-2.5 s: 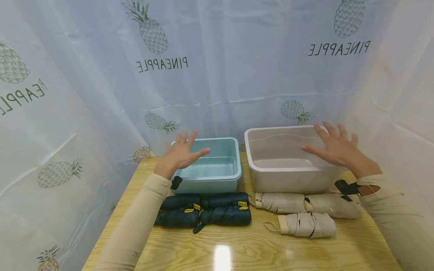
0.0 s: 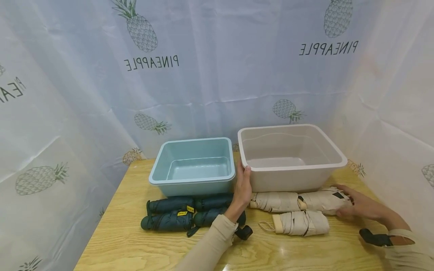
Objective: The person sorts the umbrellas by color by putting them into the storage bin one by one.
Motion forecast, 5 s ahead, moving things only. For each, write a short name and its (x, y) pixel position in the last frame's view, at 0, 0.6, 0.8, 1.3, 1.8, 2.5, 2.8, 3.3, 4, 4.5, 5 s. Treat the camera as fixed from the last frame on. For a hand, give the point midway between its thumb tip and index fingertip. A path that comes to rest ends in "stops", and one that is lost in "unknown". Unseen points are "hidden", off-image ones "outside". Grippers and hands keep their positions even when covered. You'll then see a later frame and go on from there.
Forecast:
beige folded umbrella with black patch: (324, 201) (326, 201) (326, 200) (327, 201) (326, 199) (333, 192) (335, 189) (335, 182) (327, 154) (309, 139) (295, 132)
right hand: (340, 199) (342, 199) (342, 195) (344, 195) (343, 194) (356, 187) (359, 184) (360, 177) (353, 149) (332, 132) (315, 124)

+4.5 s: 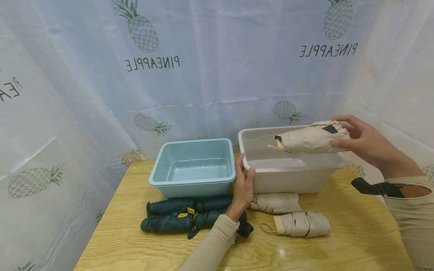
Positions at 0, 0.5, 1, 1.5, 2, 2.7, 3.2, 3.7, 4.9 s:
beige folded umbrella with black patch: (312, 139) (297, 133) (288, 132) (277, 137) (273, 144) (262, 152) (262, 155) (265, 162) (265, 162)
right hand: (334, 132) (316, 124) (302, 123) (288, 128) (280, 135) (268, 145) (270, 147) (279, 149) (321, 162)

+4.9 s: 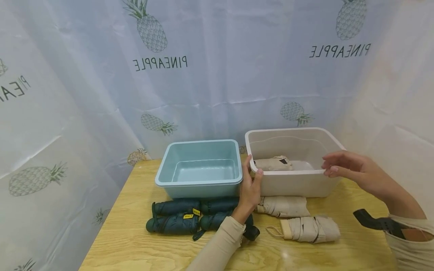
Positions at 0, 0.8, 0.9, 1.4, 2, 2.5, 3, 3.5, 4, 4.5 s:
beige folded umbrella: (310, 229) (310, 229) (310, 229) (310, 228) (310, 227) (309, 223) (308, 220) (310, 216) (312, 209) (314, 201)
right hand: (331, 166) (327, 218) (327, 220) (327, 228) (328, 226) (327, 220) (326, 217) (330, 213) (334, 209) (336, 202)

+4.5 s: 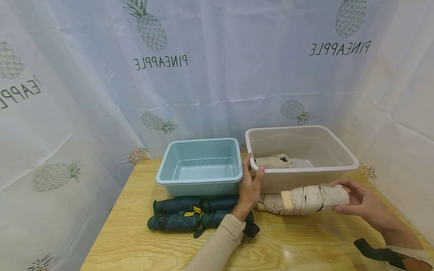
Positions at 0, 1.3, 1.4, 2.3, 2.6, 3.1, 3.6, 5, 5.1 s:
beige folded umbrella: (315, 198) (315, 152) (313, 148) (291, 133) (285, 134) (275, 143) (268, 147) (273, 155) (273, 155)
right hand: (337, 199) (338, 152) (336, 148) (309, 129) (299, 128) (285, 135) (274, 140) (287, 146) (287, 142)

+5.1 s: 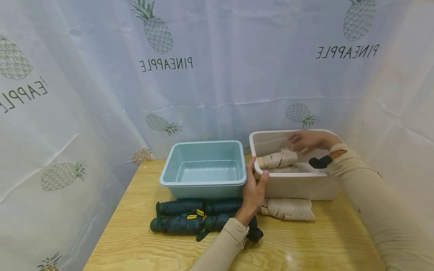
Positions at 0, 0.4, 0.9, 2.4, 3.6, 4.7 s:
right hand: (292, 145) (299, 137) (321, 178) (302, 216) (301, 213) (307, 210)

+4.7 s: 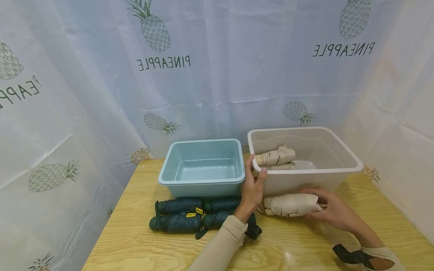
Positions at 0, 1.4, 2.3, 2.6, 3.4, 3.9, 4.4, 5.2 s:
beige folded umbrella: (292, 205) (323, 186) (316, 147) (307, 139) (287, 138) (278, 142) (275, 145) (274, 150)
right hand: (305, 206) (342, 185) (334, 146) (322, 138) (300, 135) (288, 137) (284, 142) (289, 147)

